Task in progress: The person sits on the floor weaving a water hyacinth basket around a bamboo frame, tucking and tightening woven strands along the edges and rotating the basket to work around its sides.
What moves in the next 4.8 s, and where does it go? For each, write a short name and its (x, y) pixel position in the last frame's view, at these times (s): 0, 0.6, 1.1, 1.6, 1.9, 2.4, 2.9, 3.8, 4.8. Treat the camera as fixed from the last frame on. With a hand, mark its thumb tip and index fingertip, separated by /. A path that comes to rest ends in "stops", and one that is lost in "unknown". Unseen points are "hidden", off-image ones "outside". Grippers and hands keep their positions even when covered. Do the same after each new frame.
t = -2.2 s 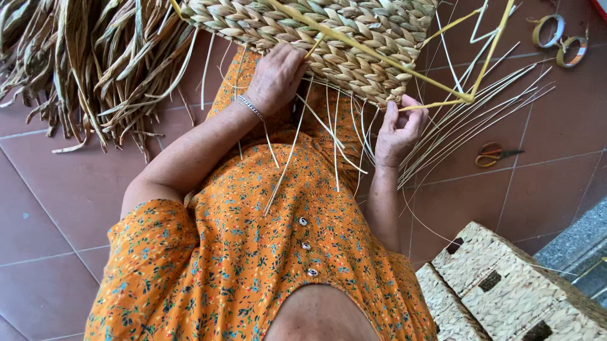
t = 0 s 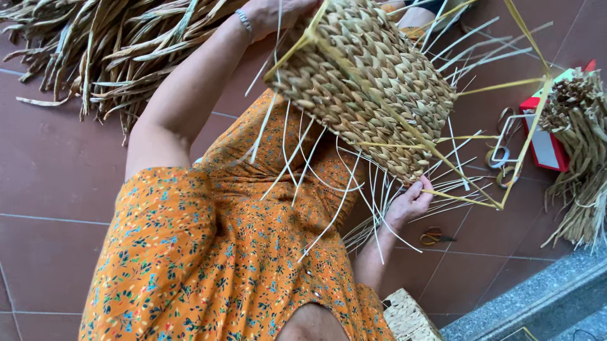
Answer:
partly woven water hyacinth basket on yellow frame: (375, 90) (365, 93) (366, 96) (372, 79) (381, 70) (382, 68) (380, 76) (361, 89) (375, 100)
right hand: (422, 178)/(425, 172) (419, 179)/(423, 174) (426, 170)/(429, 164) (427, 160)/(431, 154) (435, 156)/(439, 150) (437, 156)/(441, 150) (436, 157)/(440, 152) (418, 171)/(421, 168) (408, 174)/(410, 174)

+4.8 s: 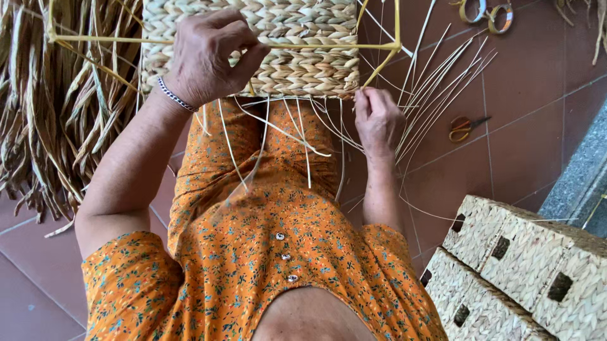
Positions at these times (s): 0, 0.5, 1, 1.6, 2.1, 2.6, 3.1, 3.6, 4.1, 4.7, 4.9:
partly woven water hyacinth basket on yellow frame: (261, 43) (266, 59) (264, 72) (238, 61) (245, 61) (239, 56) (232, 46) (235, 19) (235, 20) (232, 22) (231, 23)
left hand: (259, 47)/(246, 52) (260, 59)/(244, 60) (269, 66)/(255, 65) (283, 106)/(253, 104) (285, 124)/(261, 123) (285, 109)/(259, 108) (282, 93)/(262, 90) (280, 125)/(259, 128) (279, 134)/(260, 137) (280, 138)/(263, 141) (281, 142)/(264, 143)
right hand: (362, 87)/(365, 86) (373, 76)/(366, 75) (351, 86)/(348, 88) (359, 97)/(361, 88) (382, 21)/(387, 13) (381, 15)/(376, 15) (354, 10)/(351, 10) outside outside outside outside

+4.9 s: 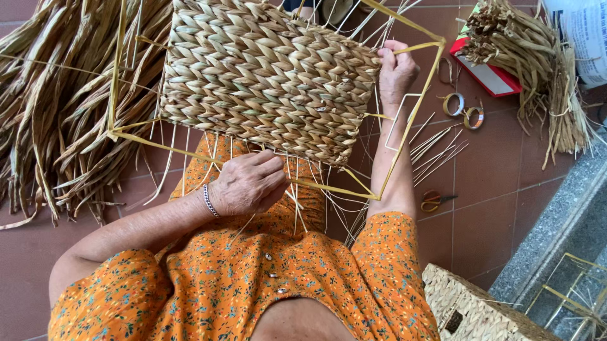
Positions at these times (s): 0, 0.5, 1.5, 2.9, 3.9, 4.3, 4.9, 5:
partly woven water hyacinth basket on yellow frame: (268, 81) (273, 76) outside (353, 32) (325, 15) (322, 6) outside outside
left hand: (288, 185)/(274, 184) (274, 198)/(283, 191) unknown
right hand: (386, 36)/(386, 26) (464, 44)/(440, 38) (436, 80)/(450, 60) (346, 148)/(357, 154) (331, 141)/(346, 149) (343, 130)/(359, 137) (360, 95)/(380, 109) (361, 93)/(380, 107)

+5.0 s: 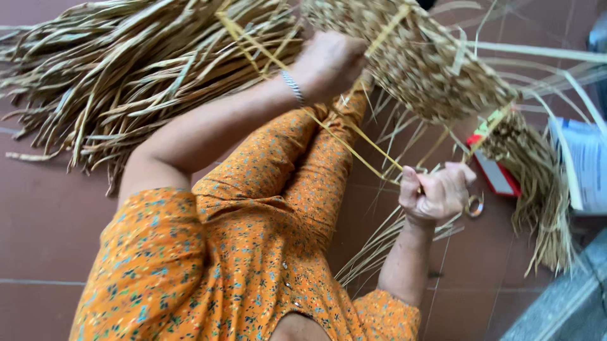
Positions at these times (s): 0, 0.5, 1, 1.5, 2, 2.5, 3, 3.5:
partly woven water hyacinth basket on yellow frame: (398, 66) (394, 77) (412, 85) (412, 99) (407, 81) (414, 68) (418, 69) (404, 55)
left hand: (367, 58)/(359, 60) (332, 105)/(325, 100) (316, 76)/(304, 74) (321, 92)/(318, 79) (261, 38)/(263, 44) (311, 61)/(314, 54) (323, 71)/(321, 65) (303, 76)/(303, 70)
right hand: (408, 165)/(418, 182) (431, 156)/(438, 177) (456, 147)/(453, 158) (373, 117)/(379, 118) (387, 112)/(392, 121) (428, 104)/(426, 116) (434, 109)/(435, 125) (410, 93)/(420, 109)

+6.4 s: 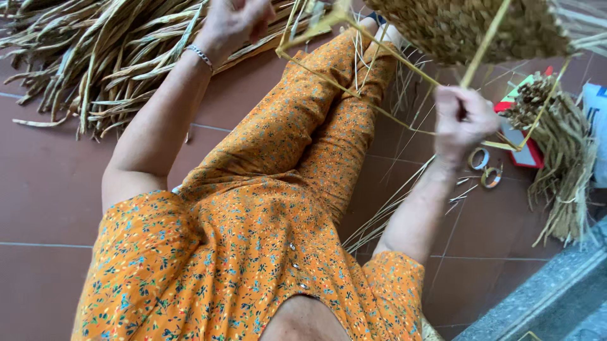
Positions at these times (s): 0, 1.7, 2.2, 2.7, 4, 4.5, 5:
partly woven water hyacinth basket on yellow frame: (455, 36) (442, 50) (416, 59) (423, 62) (404, 20) (383, 58) (384, 81)
right hand: (441, 88)/(445, 94) (439, 119)/(440, 134) (426, 110)/(432, 127) (406, 93)/(417, 113) (437, 108)/(427, 90) (426, 121)/(434, 112) (424, 134)/(432, 124)

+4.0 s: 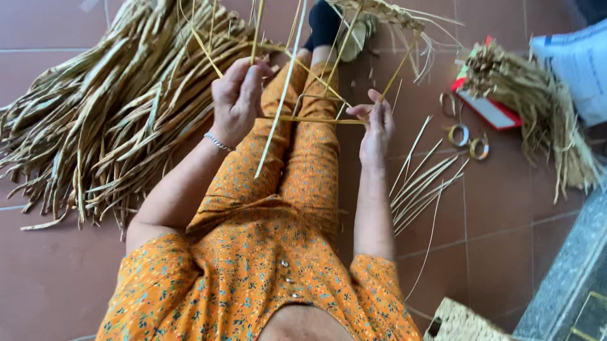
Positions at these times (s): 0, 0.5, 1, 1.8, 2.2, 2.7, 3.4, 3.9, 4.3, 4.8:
partly woven water hyacinth basket on yellow frame: (322, 38) (320, 72) (329, 91) (367, 99) (374, 102) (356, 100) (370, 86) (373, 87) (364, 79) (366, 115)
left hand: (257, 66)/(268, 71) (281, 137)/(287, 135) (312, 156)/(318, 154) (361, 185)/(368, 170) (378, 191)/(397, 168) (299, 201)/(309, 197) (338, 78)/(349, 85) (365, 79)/(370, 85) (371, 94)/(370, 92) (315, 145)/(319, 140)
right hand: (386, 99)/(373, 87) (382, 114)/(387, 104) (387, 126)/(393, 115) (380, 136)/(385, 129) (404, 179)/(398, 157) (423, 165)/(410, 162) (444, 146)/(436, 141) (437, 157)/(428, 147) (443, 158)/(434, 148) (446, 156)/(442, 146)

